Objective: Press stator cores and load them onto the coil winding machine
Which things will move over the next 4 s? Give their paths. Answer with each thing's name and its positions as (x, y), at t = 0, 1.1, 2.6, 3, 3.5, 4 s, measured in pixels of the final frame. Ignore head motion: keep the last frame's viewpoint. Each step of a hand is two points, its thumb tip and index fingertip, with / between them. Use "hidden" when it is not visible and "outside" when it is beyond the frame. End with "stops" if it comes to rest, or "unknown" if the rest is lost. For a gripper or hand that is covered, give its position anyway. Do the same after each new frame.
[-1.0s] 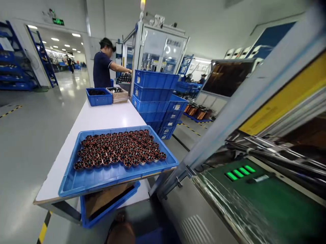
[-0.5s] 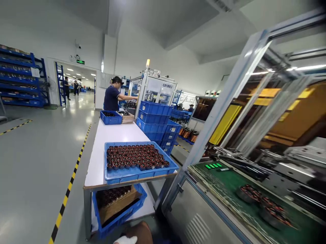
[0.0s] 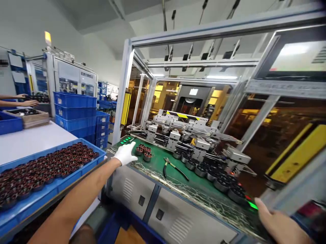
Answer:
copper-wound stator core: (140, 150) (126, 154) (139, 150) (140, 149) (146, 147) (145, 150)
copper-wound stator core: (148, 155) (148, 155) (148, 155) (152, 154) (159, 153) (161, 154)
left hand: (137, 156)/(135, 144) (131, 159)/(131, 151) (139, 154)/(138, 149) (140, 153)/(138, 147) (148, 153)/(146, 149) (144, 157)/(147, 151)

